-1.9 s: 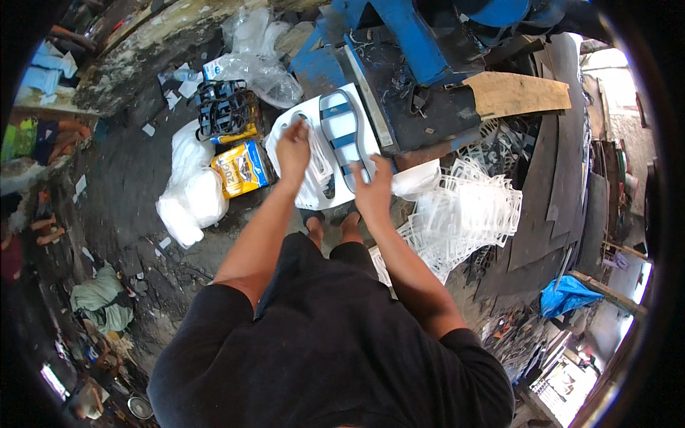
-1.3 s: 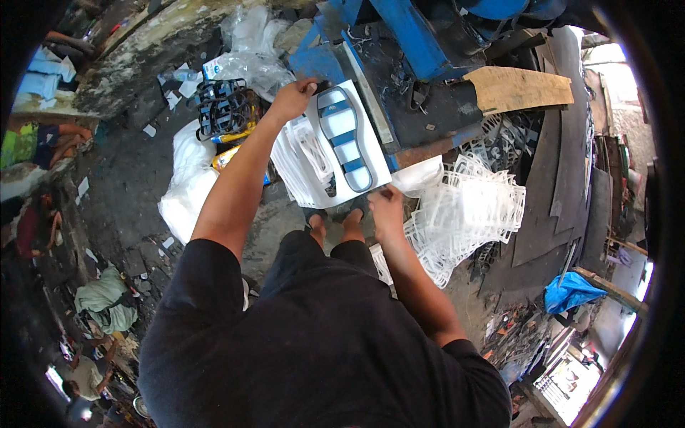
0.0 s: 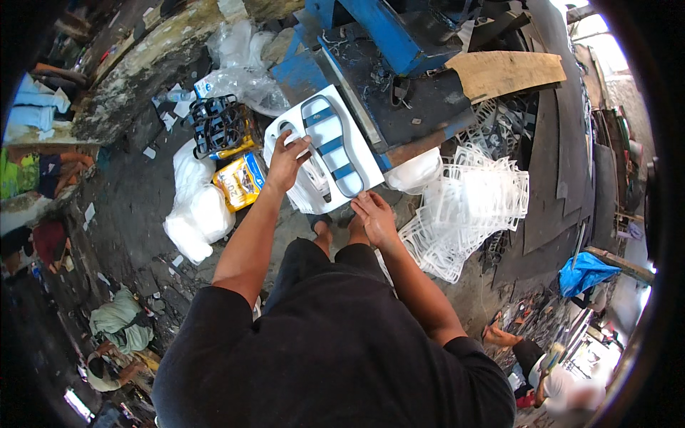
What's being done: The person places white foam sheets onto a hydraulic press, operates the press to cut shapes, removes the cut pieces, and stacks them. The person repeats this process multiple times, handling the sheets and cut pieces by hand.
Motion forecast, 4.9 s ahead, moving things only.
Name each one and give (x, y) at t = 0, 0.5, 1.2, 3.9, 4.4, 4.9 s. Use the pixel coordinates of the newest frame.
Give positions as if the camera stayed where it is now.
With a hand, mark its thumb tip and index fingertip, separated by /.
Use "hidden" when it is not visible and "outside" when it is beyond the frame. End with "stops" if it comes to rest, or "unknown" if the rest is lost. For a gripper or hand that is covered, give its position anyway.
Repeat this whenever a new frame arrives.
blue metal sole-shaped cutting die: (331, 144) (353, 122) hidden hidden hidden (396, 165)
white foam sheet with cut-out holes: (312, 166) (325, 150) (323, 130) (512, 151) (334, 111) (370, 178)
left hand: (306, 140)/(292, 133) (328, 111)/(316, 105) (322, 68)/(336, 79) outside (377, 144)/(368, 126) (395, 176)/(371, 164)
right hand: (365, 194)/(360, 192) (385, 174)/(380, 175) (404, 143)/(401, 141) unknown

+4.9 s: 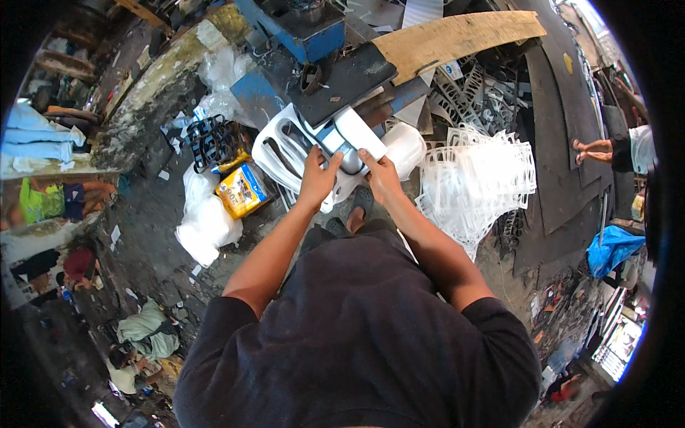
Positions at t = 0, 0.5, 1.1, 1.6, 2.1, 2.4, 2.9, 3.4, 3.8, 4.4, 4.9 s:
blue metal sole-shaped cutting die: (338, 146) (342, 181) (338, 231) (372, 228) (398, 202) (435, 179) (484, 149) (488, 149) (492, 147) (475, 113) (444, 73)
white foam sheet with cut-out holes: (300, 158) (311, 202) (464, 181) (509, 157) (522, 158) (529, 159) (508, 176) stops
stack of white foam insoles: hidden hidden (404, 172) (438, 168) (443, 145) (446, 141) (500, 153) (504, 125) (511, 124) (508, 153) (523, 122)
left hand: (338, 155)/(322, 150) (358, 190)/(352, 184) (354, 227)/(383, 200) (395, 220)/(414, 194) (424, 191)/(420, 167) (431, 184)/(428, 160) (455, 193)/(465, 154) (484, 175)/(487, 127) (483, 171)/(495, 131) (482, 142)/(468, 84) (415, 51)/(388, 20)
right hand: (363, 151)/(360, 153) (365, 204)/(364, 192) (533, 168)/(527, 160) (604, 162)/(603, 164) unknown

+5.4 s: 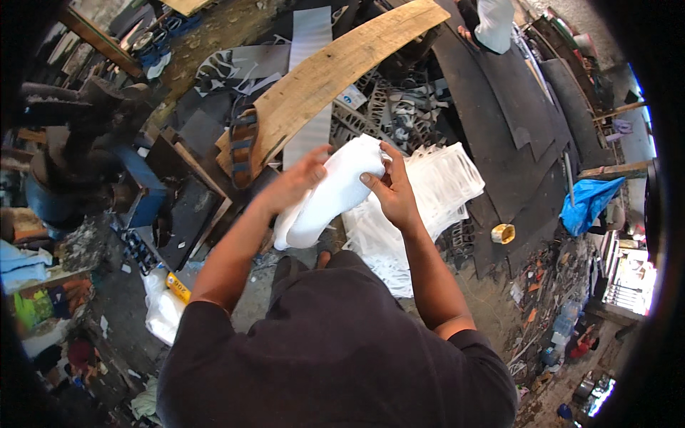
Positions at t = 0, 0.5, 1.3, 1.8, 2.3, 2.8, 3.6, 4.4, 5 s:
stack of white foam insoles: (334, 190) (300, 192) (332, 193) (298, 224) (311, 229) (308, 225) (305, 222) (310, 203) (307, 206)
translucent plastic bag of foam pieces: (287, 232) (287, 232) (287, 232) (307, 217) (313, 217) (309, 210) (308, 209) (304, 209) (303, 212)
left hand: (321, 165)/(322, 152) (281, 187)/(298, 177) (288, 207)/(286, 203) (278, 230)/(271, 226) (295, 223)/(291, 219) (299, 208)/(297, 201) (300, 190)/(301, 187) (287, 227)/(283, 228) (308, 221)/(304, 210)
right hand: (364, 177)/(379, 144) (329, 181)/(334, 155) (339, 176)/(339, 170) (306, 218)/(312, 217) (311, 221)/(328, 226) (304, 222)/(325, 222) (299, 219)/(319, 214) (299, 208)/(319, 210) (317, 213)/(332, 212)

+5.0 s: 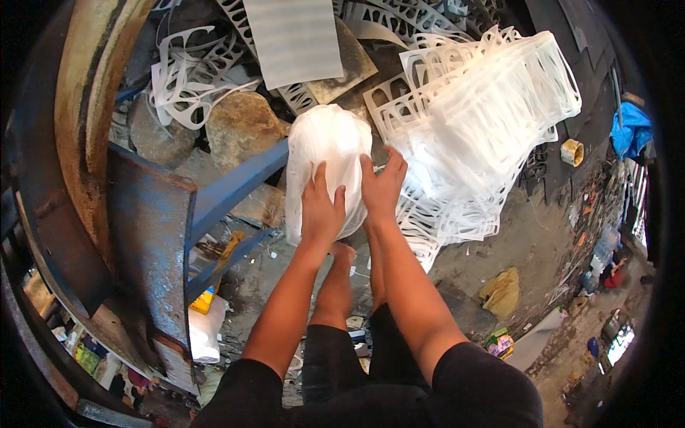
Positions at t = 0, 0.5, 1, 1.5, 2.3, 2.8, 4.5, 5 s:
stack of white foam insoles: (332, 155) (336, 157) (326, 157) (328, 163) (327, 182) stops
translucent plastic bag of foam pieces: (326, 166) (337, 164) (332, 162) (326, 167) (327, 188) (329, 200) stops
left hand: (340, 185)/(329, 164) (361, 171)/(353, 145) (359, 173)/(349, 148) (293, 209)/(268, 213) (283, 229)/(266, 228) (278, 270)/(253, 265) unknown
right hand: (354, 160)/(381, 151) (390, 163)/(394, 159) (351, 113)/(349, 95) (323, 187)/(346, 163) (309, 197)/(338, 185) (361, 83)/(373, 81) unknown

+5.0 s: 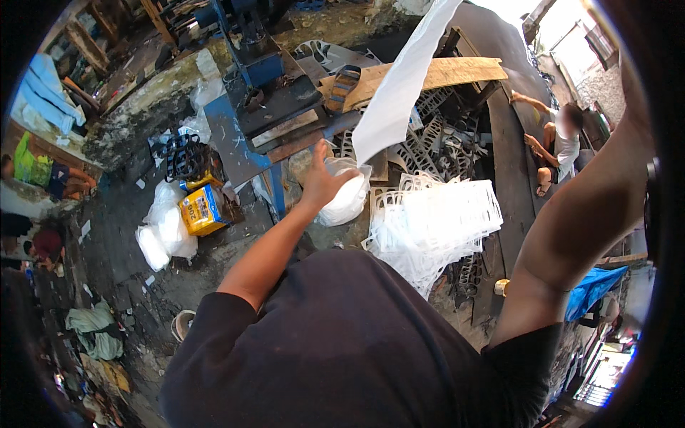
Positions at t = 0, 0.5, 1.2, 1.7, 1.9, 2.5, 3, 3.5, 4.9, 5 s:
long uncut white foam sheet: (401, 54) (401, 57) (411, 134) (382, 148) (380, 145) (349, 154) (315, 134) (336, 117) (321, 177) (316, 175)
left hand: (354, 171)/(320, 139) (346, 165)/(348, 154) (319, 187)/(317, 170) (275, 212)/(274, 195) (247, 231)/(240, 223) (186, 218)/(179, 223) (188, 163)/(179, 167) (208, 203)/(199, 227) (287, 236)/(285, 231) (299, 239)/(294, 234)

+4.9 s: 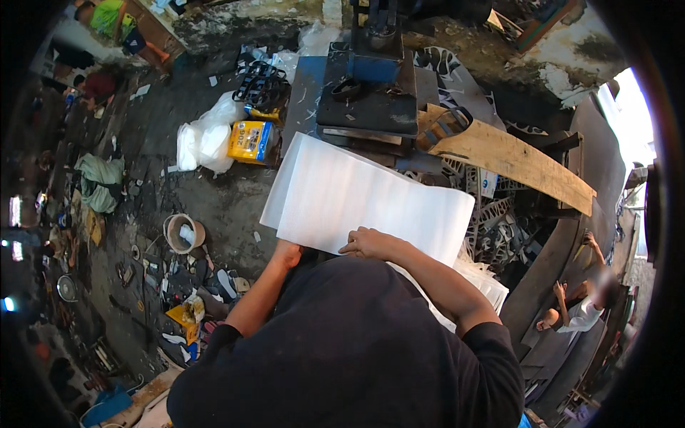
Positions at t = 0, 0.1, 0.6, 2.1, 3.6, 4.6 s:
long uncut white foam sheet: (364, 203) (361, 199) (342, 190) (353, 180) (384, 153) (399, 139)
left hand: (303, 225)/(305, 217) (311, 235)/(311, 225) (297, 204)/(294, 202) (265, 197)/(270, 193) (282, 129)/(279, 134) (320, 110)/(320, 120)
right hand: (352, 258)/(342, 251) (347, 253)/(339, 244) (368, 244)/(366, 222) (437, 197)/(440, 184) (480, 138)/(482, 142) (428, 152)/(448, 154)

